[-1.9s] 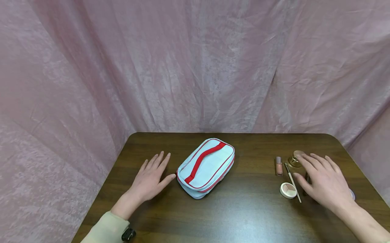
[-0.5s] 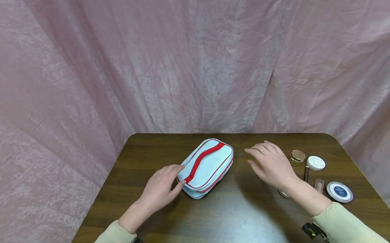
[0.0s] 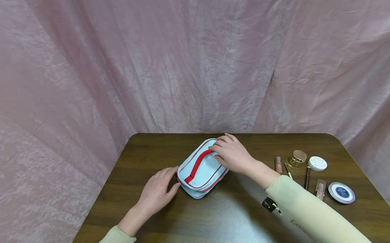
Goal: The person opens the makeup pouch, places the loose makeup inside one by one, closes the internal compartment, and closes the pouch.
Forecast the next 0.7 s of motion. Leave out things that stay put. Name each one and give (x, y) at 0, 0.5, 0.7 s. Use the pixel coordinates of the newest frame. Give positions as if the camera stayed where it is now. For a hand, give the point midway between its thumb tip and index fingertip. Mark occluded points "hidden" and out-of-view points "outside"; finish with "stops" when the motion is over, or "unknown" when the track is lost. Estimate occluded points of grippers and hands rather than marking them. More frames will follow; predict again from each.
right hand: (211, 152) (201, 154) (201, 155)

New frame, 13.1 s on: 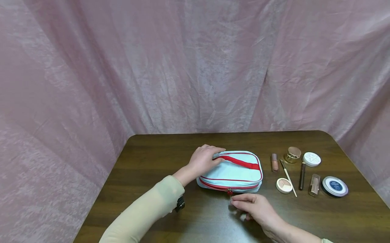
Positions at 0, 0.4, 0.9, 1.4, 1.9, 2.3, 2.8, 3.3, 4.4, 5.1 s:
light blue makeup pouch with red trim: (230, 172) (230, 172) (230, 172) (230, 172) (229, 171) (228, 169) (225, 169) (222, 169) stops
left hand: (223, 155) (222, 155) (222, 156) (223, 157) (222, 159) (220, 161) (216, 162) (214, 163) (218, 162) (221, 181)
right hand: (229, 200) (230, 194) (228, 191) (230, 192) (233, 191) (237, 188) (245, 184) (252, 180) (255, 176) (253, 176)

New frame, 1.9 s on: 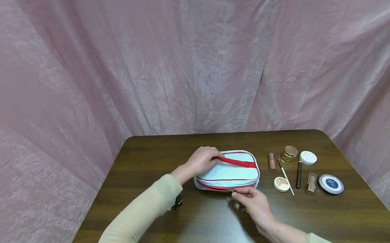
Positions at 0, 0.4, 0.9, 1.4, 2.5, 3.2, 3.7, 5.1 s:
light blue makeup pouch with red trim: (227, 171) (226, 169) (223, 169) (220, 169) (221, 170) (219, 168) (218, 168) (220, 174)
left hand: (220, 159) (218, 162) (214, 162) (212, 163) (216, 162) (219, 181) (216, 180) (216, 188)
right hand: (231, 191) (235, 188) (243, 184) (250, 180) (252, 176) (251, 176) (250, 176) (247, 156)

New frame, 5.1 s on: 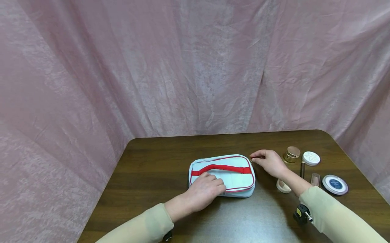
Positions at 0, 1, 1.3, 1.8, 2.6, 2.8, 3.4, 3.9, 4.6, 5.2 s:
left hand: (218, 190) (221, 194) (222, 195) (224, 196) (205, 171) (196, 165) (188, 168) (191, 172) stops
right hand: (249, 157) (234, 154) (235, 153) (239, 154) (254, 152) (256, 154) (257, 166) (253, 169) stops

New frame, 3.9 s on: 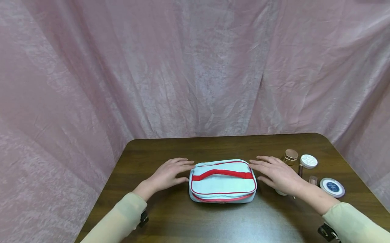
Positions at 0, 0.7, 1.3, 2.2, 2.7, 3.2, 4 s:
light blue makeup pouch with red trim: (223, 181) (223, 181) (223, 181) (221, 181) (221, 179) (222, 176) (224, 172)
left hand: (190, 173) (191, 174) (191, 175) (190, 172) (190, 167) (190, 162) (193, 154)
right hand: (251, 171) (249, 172) (248, 171) (248, 165) (249, 159) (247, 153) (247, 153)

